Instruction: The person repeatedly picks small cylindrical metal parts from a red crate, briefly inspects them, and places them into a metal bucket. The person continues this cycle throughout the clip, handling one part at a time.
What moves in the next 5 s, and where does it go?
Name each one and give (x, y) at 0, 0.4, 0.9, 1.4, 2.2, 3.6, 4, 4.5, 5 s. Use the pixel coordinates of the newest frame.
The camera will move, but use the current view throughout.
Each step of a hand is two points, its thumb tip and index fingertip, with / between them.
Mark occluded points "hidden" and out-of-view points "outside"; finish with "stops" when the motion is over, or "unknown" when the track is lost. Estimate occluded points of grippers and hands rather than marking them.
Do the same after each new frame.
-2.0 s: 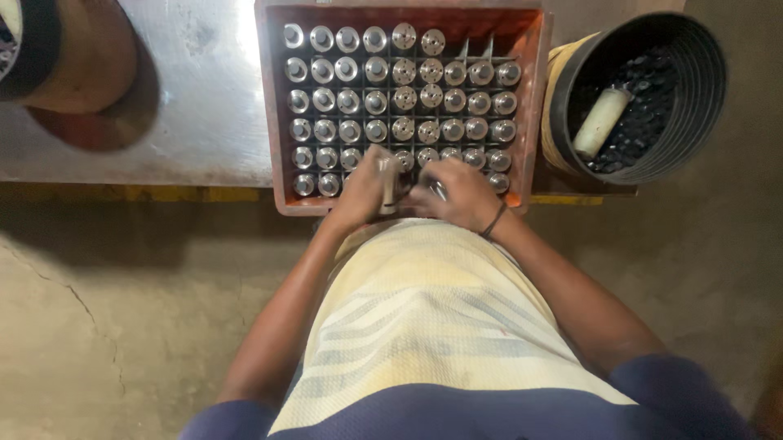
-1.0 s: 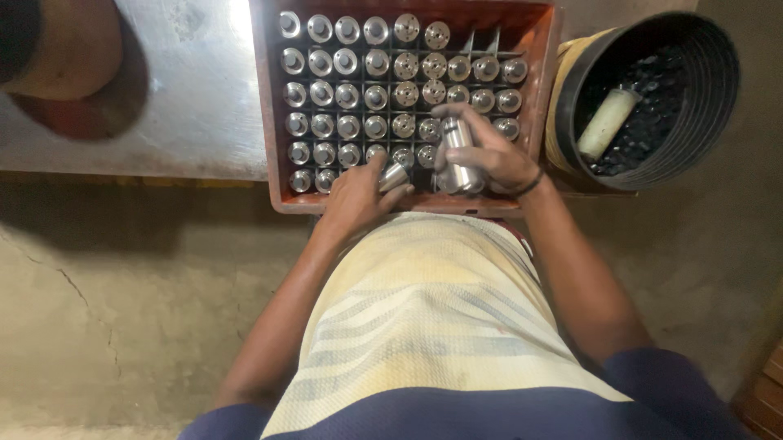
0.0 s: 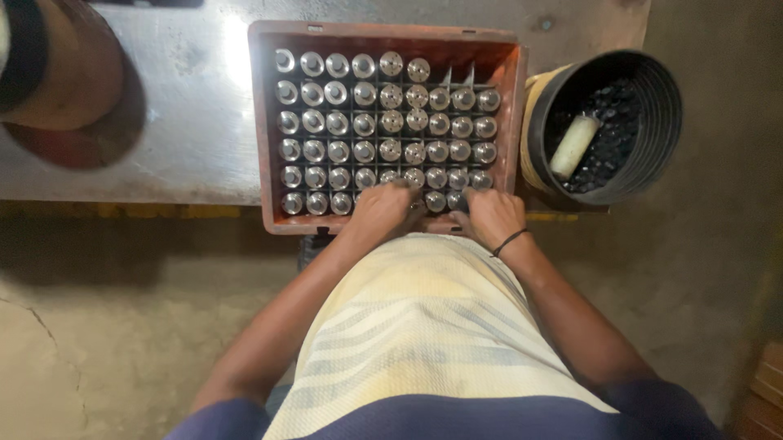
steel cylinder: (456, 200) (453, 198) (472, 201) (450, 201) stops
steel cylinder: (439, 123) (439, 123) (439, 123) (439, 123) (439, 123) (439, 123) (435, 123) (418, 120) (436, 127)
steel cylinder: (461, 126) (461, 126) (461, 126) (461, 126) (461, 126) (461, 126) (458, 127) (485, 137) (462, 135)
left hand: (420, 212)/(412, 203) (434, 205)/(422, 206) (437, 204)/(421, 181) (429, 193)/(419, 188) (431, 195)/(431, 175) (433, 171)/(432, 153) (434, 141)/(423, 130) (387, 87)/(393, 83) (429, 145)/(434, 127)
right hand: (454, 214)/(469, 203) (451, 206)/(464, 202) (458, 209)/(466, 187) (454, 201)/(459, 190) (455, 200)/(461, 167) (450, 177)/(458, 149) (458, 133)/(466, 122) (484, 118)/(484, 118) (459, 149)/(457, 121)

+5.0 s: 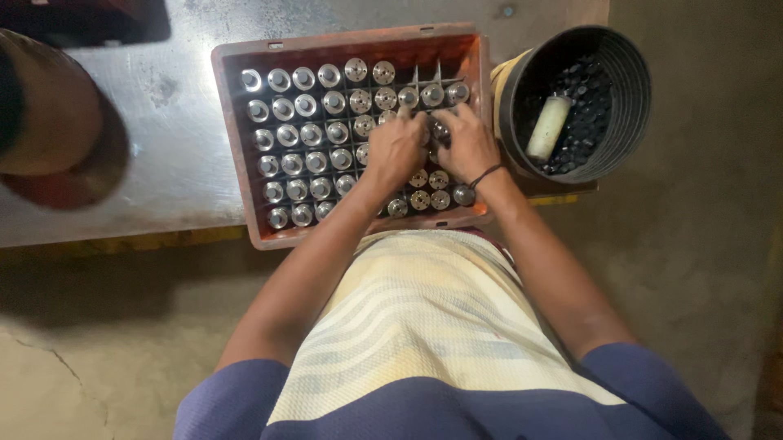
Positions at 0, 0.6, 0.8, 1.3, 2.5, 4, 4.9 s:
left hand: (413, 144)/(415, 126) (413, 101)/(400, 94) (411, 97)/(402, 87) (415, 119)/(403, 95) (445, 97)/(441, 85) (456, 135)/(446, 141) (443, 151)/(450, 146)
right hand: (443, 145)/(437, 117) (431, 102)/(440, 77) (428, 100)/(437, 84) (430, 117)/(445, 79) (441, 130)/(451, 105) (446, 181)/(458, 158) (459, 184)/(464, 171)

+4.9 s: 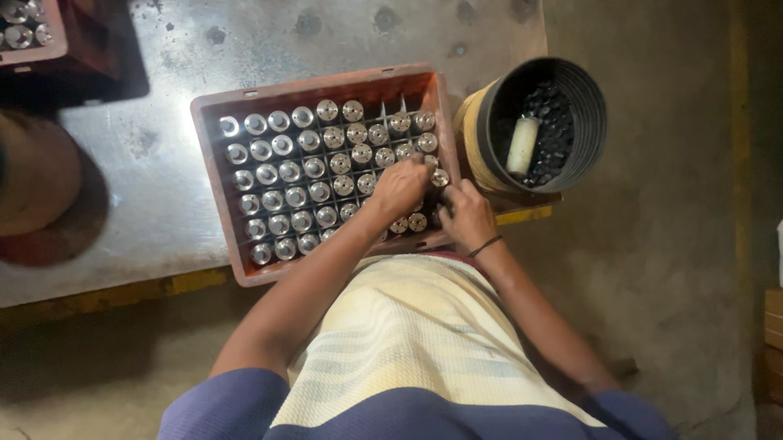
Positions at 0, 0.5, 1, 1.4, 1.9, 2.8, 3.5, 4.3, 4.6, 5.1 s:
steel cylinder: hidden (441, 213) (436, 213) (460, 203) hidden hidden hidden hidden hidden hidden
steel cylinder: (278, 225) (278, 225) (278, 225) (278, 225) (278, 225) (278, 225) (278, 225) (274, 223) (254, 236) (296, 228)
steel cylinder: (325, 216) (325, 216) (325, 216) (325, 216) (325, 216) hidden hidden (329, 200) (320, 205) (339, 217)
left hand: (422, 177)/(428, 172) (435, 209)/(430, 216) (452, 233)/(458, 203) (464, 224)/(457, 217) (324, 230)/(323, 227) (326, 220)/(318, 223) (328, 228)/(323, 223) (320, 205)/(312, 194) (276, 189)/(287, 187) (330, 208)/(325, 197)
right hand: (441, 207)/(445, 195) (458, 192)/(458, 187) (471, 189)/(473, 183) (460, 177)/(461, 169) (370, 229)/(357, 215) (341, 229)/(346, 213) (351, 226)/(343, 222) (346, 200)/(327, 184) (343, 192)/(344, 172) (351, 214)/(341, 195)

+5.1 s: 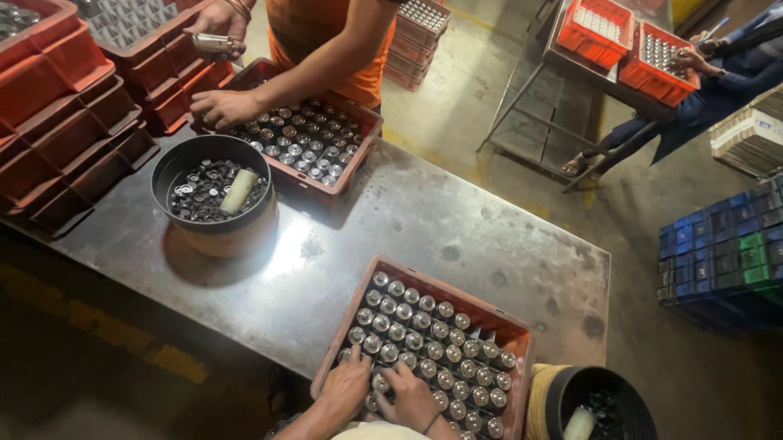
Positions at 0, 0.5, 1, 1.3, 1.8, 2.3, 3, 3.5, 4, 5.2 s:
left hand: (361, 379)/(364, 367) (379, 341)/(374, 324) (367, 314)/(375, 331) (378, 357)/(380, 341) (387, 321)/(379, 310) (374, 306)/(367, 303) (380, 313)/(377, 306) (378, 286)/(377, 276) (384, 314)/(387, 300) (393, 291)/(384, 283)
right hand: (380, 397)/(382, 375) (402, 362)/(389, 336) (400, 352)/(409, 338) (388, 373)/(395, 347) (410, 344)/(396, 316) (415, 325)/(413, 316) (403, 322)/(398, 301) (411, 304)/(417, 292) (391, 324)/(398, 310) (410, 300)/(398, 279)

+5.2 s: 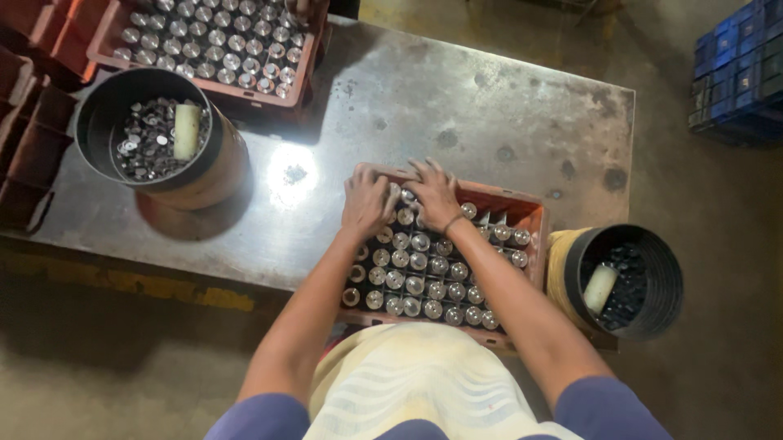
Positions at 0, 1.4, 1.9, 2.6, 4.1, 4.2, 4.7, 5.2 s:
steel cylinder: (405, 216) (419, 214) (420, 225) hidden hidden hidden hidden hidden
steel cylinder: hidden (450, 191) (452, 217) hidden hidden hidden hidden hidden
left hand: (395, 192)/(384, 187) (415, 198)/(410, 190) (435, 232)/(437, 220) (454, 304)/(442, 293) (423, 257)/(420, 246) (434, 299)/(423, 271) (431, 285)/(420, 270) (453, 316)/(441, 301)
right hand: (416, 198)/(397, 179) (462, 167)/(458, 171) (440, 208)/(446, 196) (459, 263)/(467, 245) (436, 265)/(448, 255) (433, 264)/(444, 255) (430, 260)/(439, 250) (446, 285)/(458, 271)

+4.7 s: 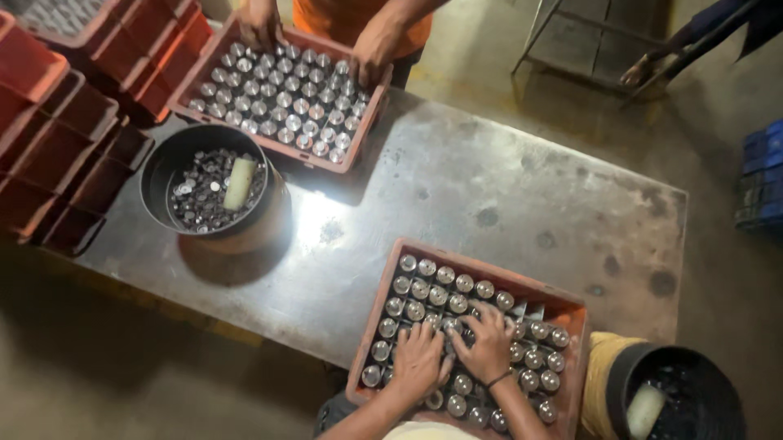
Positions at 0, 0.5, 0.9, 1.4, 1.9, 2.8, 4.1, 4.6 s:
steel cylinder: hidden (469, 356) (472, 367) (484, 360) (478, 355) hidden hidden hidden
steel cylinder: hidden hidden hidden hidden hidden hidden (465, 370) (437, 365)
left hand: (450, 360)/(439, 341) (471, 401)/(459, 382) (471, 419)/(461, 397) (460, 394)/(448, 373) (455, 397)/(451, 354) (432, 385)/(424, 379) (408, 346)/(416, 336) (432, 400)/(427, 386)
right hand: (451, 331)/(461, 322) (466, 365)/(480, 351) (467, 375)/(484, 360) (507, 361)/(511, 353) (470, 361)/(478, 334) (447, 329)/(452, 309) (483, 355)/(476, 352) (442, 379)/(440, 352)

